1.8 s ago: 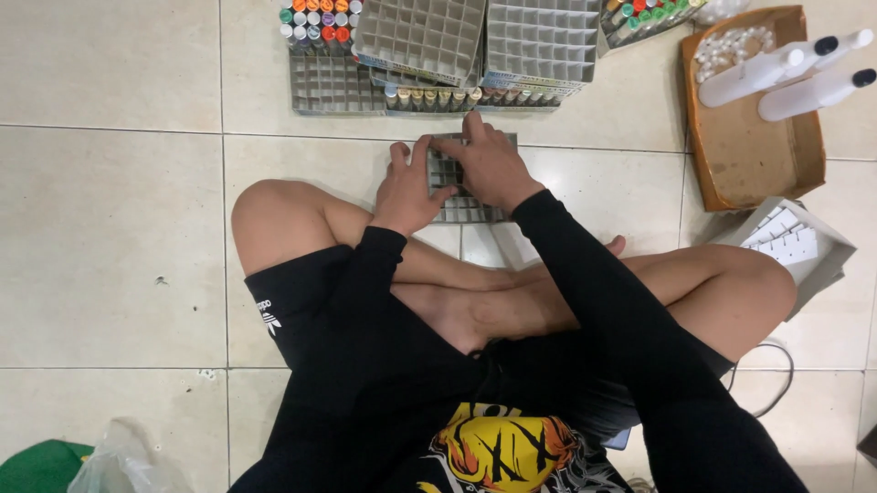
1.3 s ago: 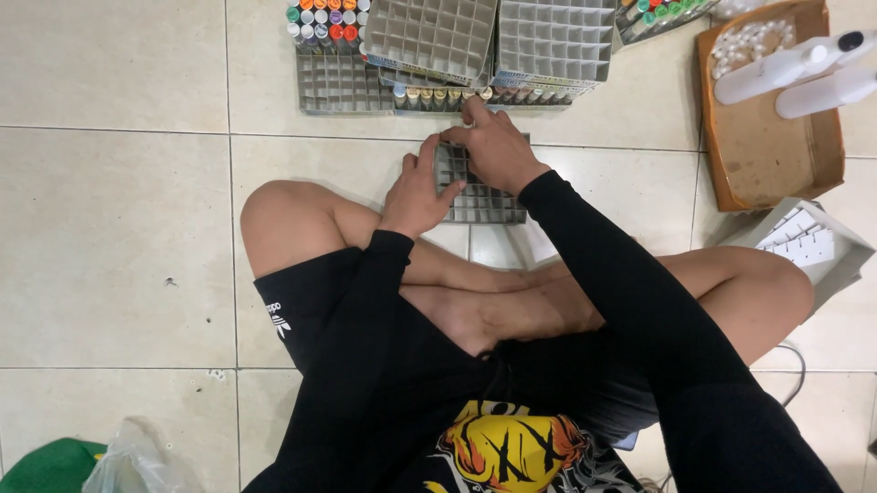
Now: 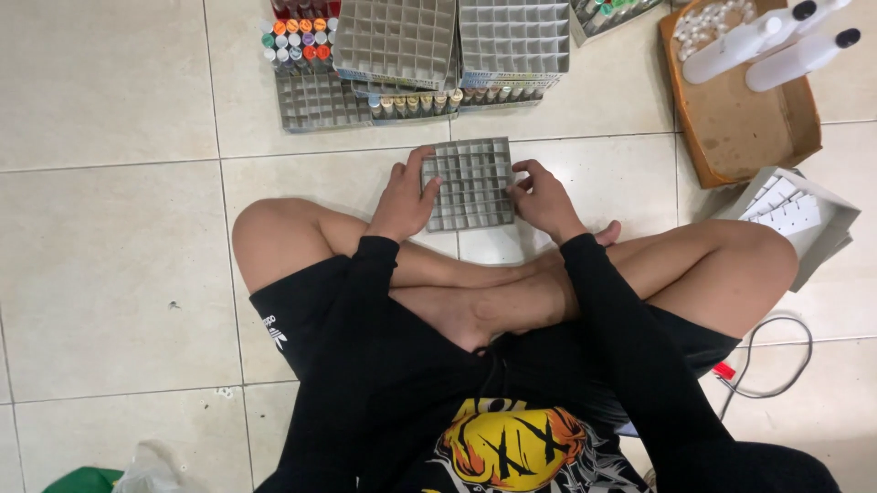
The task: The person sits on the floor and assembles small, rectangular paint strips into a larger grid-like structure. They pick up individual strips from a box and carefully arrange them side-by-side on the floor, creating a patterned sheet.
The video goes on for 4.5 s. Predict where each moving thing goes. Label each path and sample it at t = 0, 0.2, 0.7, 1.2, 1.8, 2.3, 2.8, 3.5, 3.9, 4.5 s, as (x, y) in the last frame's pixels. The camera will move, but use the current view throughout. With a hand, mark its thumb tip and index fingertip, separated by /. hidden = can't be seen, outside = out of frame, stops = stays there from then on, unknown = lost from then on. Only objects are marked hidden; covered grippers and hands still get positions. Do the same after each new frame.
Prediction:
grey cardboard grid tray: (467, 183) (469, 188) (471, 192) (536, 153) outside (521, 1) (518, 8) stops
shallow grey cardboard box: (792, 219) (792, 219) (792, 219) (792, 219) (792, 219) (792, 219) (792, 219) (780, 233) (772, 235) outside
bunch of white slotted strips: (781, 210) (781, 210) (781, 210) (781, 210) (781, 210) (781, 210) (781, 210) (778, 214) (769, 214) outside
left hand: (437, 178)/(433, 150) (438, 187)/(430, 151) (437, 196)/(415, 168) (492, 187)/(466, 143) outside (472, 33)/outside (475, 44)/outside (598, 130)/(591, 159) (567, 157)/(565, 179) (637, 132)/(640, 136)
right hand: (512, 190)/(513, 171) (514, 205)/(513, 189) (518, 225)/(516, 205) (602, 205)/(597, 173) (616, 21)/outside (587, 49)/(580, 22) (586, 55)/(585, 29) (834, 249)/(843, 262) (837, 278)/(816, 269) outside

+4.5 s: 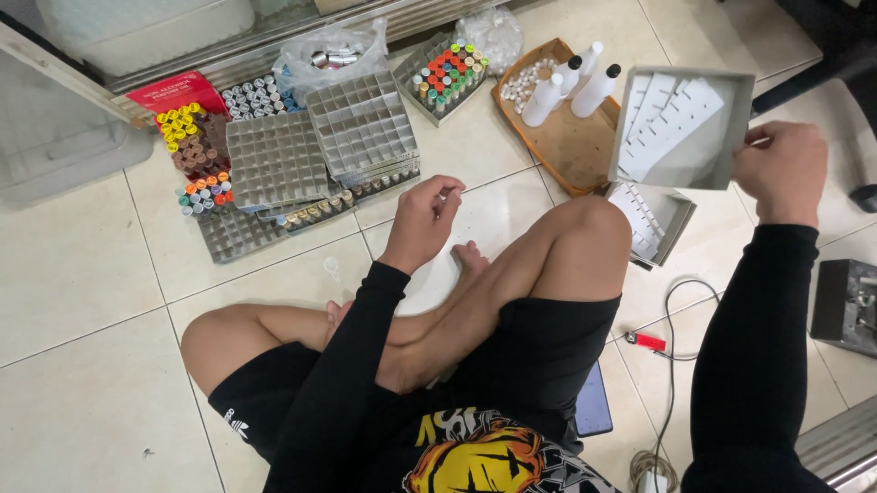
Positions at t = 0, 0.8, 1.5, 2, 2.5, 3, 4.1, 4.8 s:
shallow grey cardboard box: (681, 129) (375, 254) (390, 252) (404, 236) (484, 199) stops
bunch of white slotted strips: (666, 120) (356, 261) (364, 258) (388, 229) (436, 196) (458, 189) (388, 250) (360, 254)
left hand: (457, 192)/(464, 193) (330, 273)/(322, 261) (352, 280)/(356, 284) (367, 274)/(368, 265) (422, 261)/(417, 242) (435, 235)/(435, 218) (391, 248)/(387, 248) (384, 236)/(385, 239)
right hand: (748, 161)/(738, 152) (422, 252)/(422, 246) (375, 263)/(404, 257) (391, 259)/(410, 236) (446, 234)/(454, 207) (471, 216)/(478, 197) (425, 237)/(427, 235) (409, 238)/(420, 238)

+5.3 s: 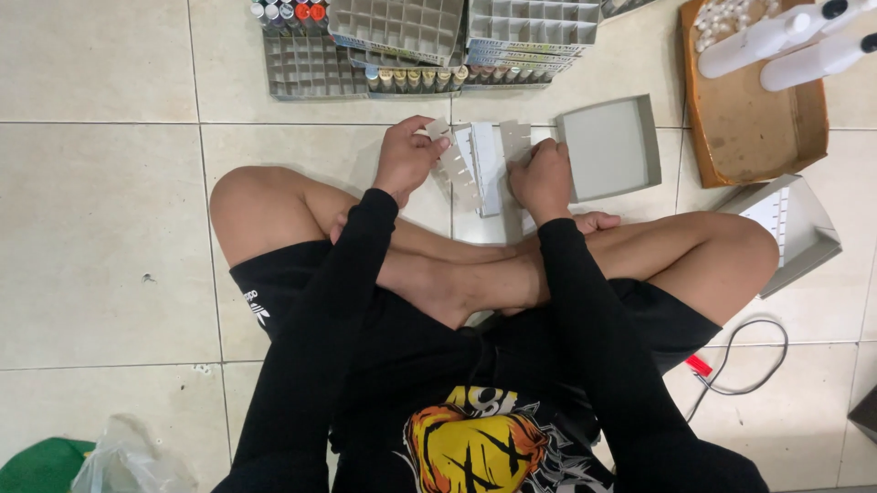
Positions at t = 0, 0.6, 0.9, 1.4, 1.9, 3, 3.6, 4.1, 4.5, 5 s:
bunch of white slotted strips: (484, 167) (484, 167) (484, 167) (484, 167) (484, 167) (484, 167) (469, 156) (475, 156) (476, 140) (476, 140)
slotted cardboard strip: (454, 164) (421, 156) (426, 161) (421, 153) (413, 153) (408, 142) stops
slotted cardboard strip: (515, 153) (516, 150) (519, 163) (478, 158) (444, 143) (446, 148) (447, 149) (449, 150) (449, 151) (461, 127)
left hand: (444, 139)/(442, 132) (397, 151)/(393, 146) (396, 167)/(393, 167) (393, 178)/(391, 175) (390, 173)/(388, 171) (386, 167)/(385, 167) stops
right hand: (516, 165)/(536, 158) (522, 159)/(532, 160) (513, 160)/(531, 162) (485, 163)/(489, 140) (451, 151)/(451, 141) (477, 155)/(497, 157) (483, 160)/(503, 158) (488, 160)/(507, 157) (477, 146)/(493, 142) (475, 150)/(477, 142)

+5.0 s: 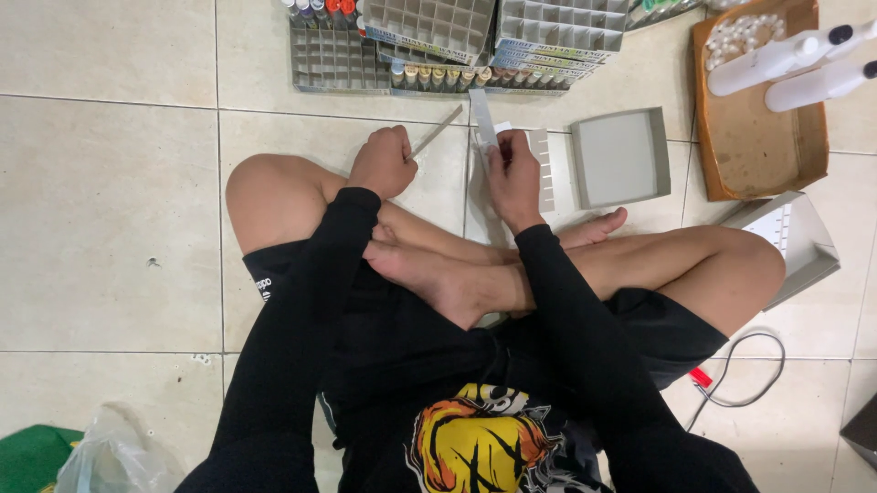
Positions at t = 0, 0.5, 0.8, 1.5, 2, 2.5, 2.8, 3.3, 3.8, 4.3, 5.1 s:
slotted cardboard strip: (433, 134) (432, 129) (430, 132) (429, 133) (430, 131) (427, 136) (427, 136) (427, 138) (420, 124) (429, 115) (424, 134)
slotted cardboard strip: (484, 126) (469, 139) (460, 137) (463, 132) (460, 132) (468, 143) (464, 136) (464, 132) (479, 130) (480, 138) (461, 140)
left hand: (404, 160)/(404, 159) (402, 152)/(401, 152) (401, 157)/(402, 155) (403, 157)/(403, 154) (402, 155)/(402, 154) (397, 159)/(398, 157) (398, 158)/(399, 157) (396, 160)/(399, 160) (396, 151)/(392, 149) (410, 131)/(403, 124) (411, 146)/(418, 133)
right hand: (496, 149)/(498, 141) (488, 152)/(480, 164) (473, 151)/(477, 159) (474, 147)/(478, 155) (472, 148)/(475, 155) (499, 138)/(505, 136) (477, 158)/(482, 157) (483, 158)/(480, 160) (491, 158)/(492, 157) (498, 164)/(494, 153) (478, 162)/(471, 156)

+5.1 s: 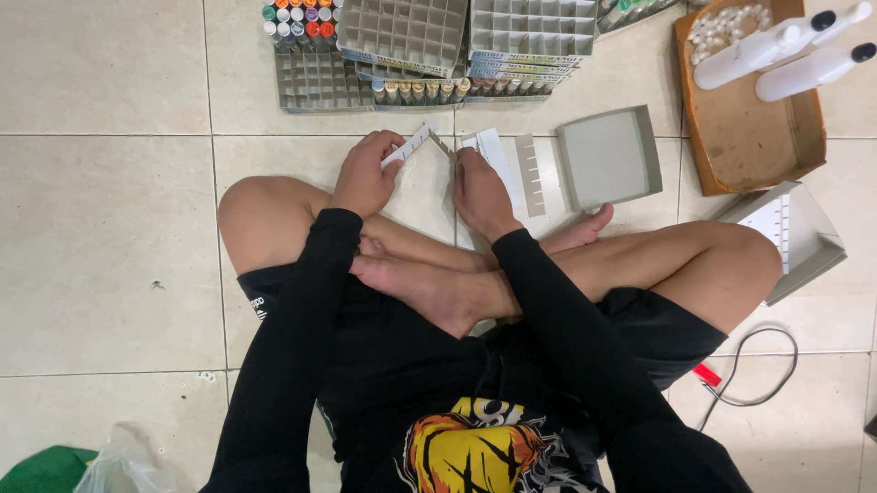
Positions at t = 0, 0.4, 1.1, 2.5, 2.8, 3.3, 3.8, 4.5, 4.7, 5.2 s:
slotted cardboard strip: hidden hidden hidden hidden hidden hidden hidden (491, 146) (501, 145) (514, 143)
left hand: (396, 158)/(402, 145) (393, 158)/(399, 147) (395, 161)/(396, 152) (397, 167)/(398, 159) (394, 166)/(396, 160) (398, 165)/(399, 164) (396, 166)/(395, 159) (402, 169)/(393, 164) (402, 168)/(393, 163) (404, 164)/(391, 143)
right hand: (463, 170)/(458, 164) (458, 164)/(455, 158) (454, 169)/(450, 167) (454, 167)/(447, 164) (456, 164)/(451, 162) (459, 152)/(460, 158) (447, 155)/(449, 155) (486, 181)/(506, 173) (501, 171)/(511, 169) (511, 161)/(525, 171)

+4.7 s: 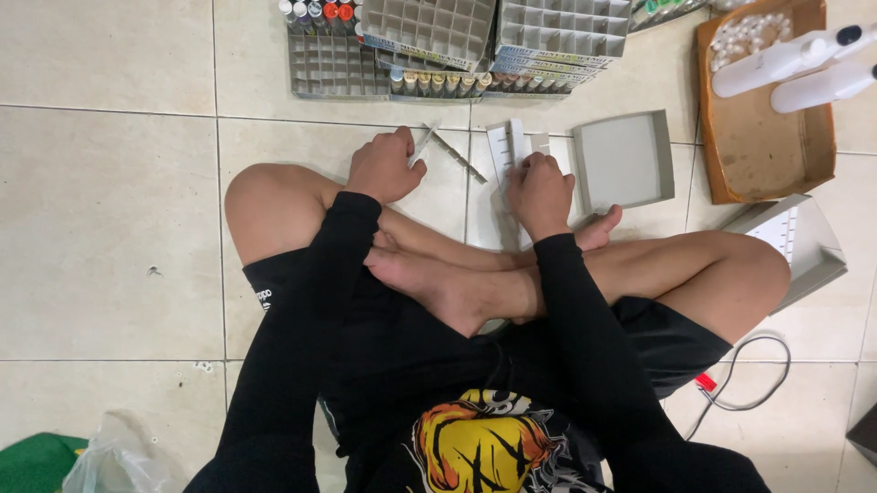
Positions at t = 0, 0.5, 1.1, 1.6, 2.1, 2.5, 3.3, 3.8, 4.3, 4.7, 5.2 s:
slotted cardboard strip: (421, 145) (420, 143) (419, 140) (421, 144) (420, 153) (413, 178) stops
slotted cardboard strip: (459, 155) (457, 154) (457, 157) (457, 155) (466, 150) (465, 139) (464, 126) (462, 125) (461, 126) stops
slotted cardboard strip: (518, 144) (533, 143) (546, 132) (443, 163) (454, 147) (451, 135) (437, 146) (440, 167) stops
slotted cardboard strip: hidden hidden hidden hidden hidden hidden hidden (523, 146) (535, 143) (473, 146) (468, 136)
left hand: (418, 164)/(408, 158) (420, 160)/(408, 137) (419, 148)/(426, 121) (411, 138)/(428, 122) (420, 137)/(420, 136) (417, 137)/(414, 138) (415, 138)/(414, 139) stops
right hand: (517, 171)/(526, 169) (528, 161)/(542, 172) (556, 152)/(555, 152) (453, 168)/(436, 175) (466, 162)/(456, 168) (452, 155)/(455, 149) (436, 164)/(444, 163) (507, 177)/(532, 163) (532, 165)/(539, 164) (481, 154)/(483, 145) (474, 141)/(465, 146)

